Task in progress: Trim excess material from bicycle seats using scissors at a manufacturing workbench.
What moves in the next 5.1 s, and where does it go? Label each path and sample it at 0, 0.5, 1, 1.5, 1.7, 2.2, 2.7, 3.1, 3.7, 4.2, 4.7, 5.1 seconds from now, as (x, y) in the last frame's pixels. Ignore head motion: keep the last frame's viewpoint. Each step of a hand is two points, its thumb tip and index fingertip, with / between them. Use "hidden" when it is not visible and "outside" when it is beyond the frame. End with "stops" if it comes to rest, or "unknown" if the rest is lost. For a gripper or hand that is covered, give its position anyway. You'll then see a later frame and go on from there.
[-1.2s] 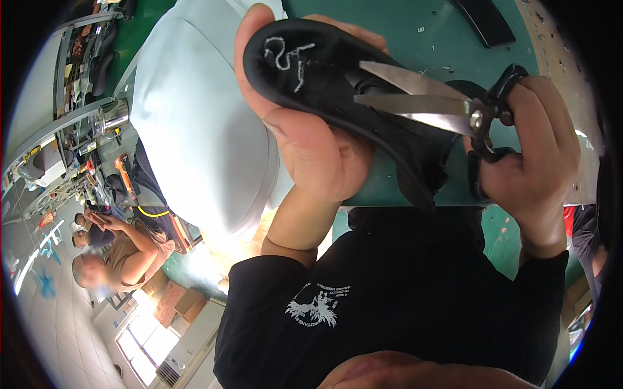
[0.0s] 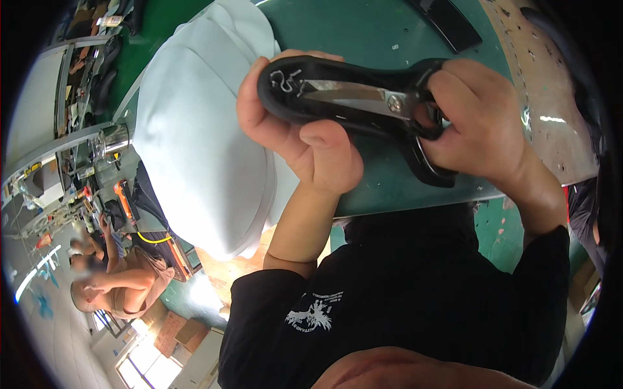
black bicycle seat: (358, 109) (371, 109) (361, 108) (358, 107) (363, 101) (358, 102) (352, 101) (357, 102) (351, 102) stops
black-handled scissors: (394, 102) (431, 110) (396, 103) (396, 99) (415, 100) (398, 95) (400, 99) (418, 99) (398, 103) (417, 100) (403, 103) (408, 106)
left hand: (324, 141)/(249, 56) (312, 149)/(234, 69) (326, 149)/(245, 61) (328, 132)/(257, 63) (324, 122)/(234, 66) (331, 134)/(232, 69) (349, 140)/(237, 72) (346, 140)/(237, 65) (352, 146)/(231, 74) (343, 141)/(223, 72) (359, 149)/(221, 79) (359, 142)/(223, 74)
right hand: (427, 108)/(448, 107) (446, 114)/(465, 103) (427, 106)/(441, 91) (426, 99)/(446, 97) (434, 106)/(454, 104) (425, 97)/(440, 84) (422, 107)/(445, 105) (432, 103)/(449, 90) (422, 107)/(447, 104) (433, 104)/(442, 88) (429, 112)/(442, 99) (421, 120)/(452, 115)

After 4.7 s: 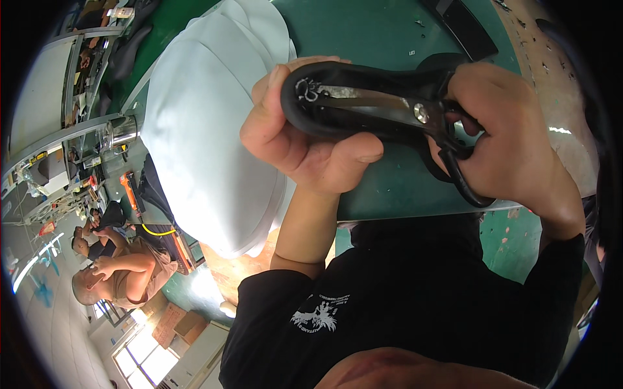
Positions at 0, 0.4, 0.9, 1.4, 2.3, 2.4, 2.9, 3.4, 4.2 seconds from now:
black bicycle seat: (372, 113) (374, 110) (375, 110) (381, 104) (407, 184) (409, 183) (408, 181) stops
black-handled scissors: (422, 113) (426, 116) (430, 112) (434, 124) (517, 102) (516, 101) (494, 96) (478, 102) (472, 88)
left hand: (380, 162)/(240, 79) (380, 155)/(242, 74) (380, 155)/(239, 69) (403, 156)/(270, 65) (425, 113)/(430, 96) (423, 112)/(429, 95) (397, 93)/(400, 90) stops
right hand: (446, 124)/(461, 112) (437, 131)/(469, 129) (449, 128)/(463, 113) (450, 139)/(477, 139) (514, 136)/(529, 118) (515, 130)/(529, 110) (515, 119)/(528, 107) (512, 112)/(518, 107) (513, 105)/(515, 94)

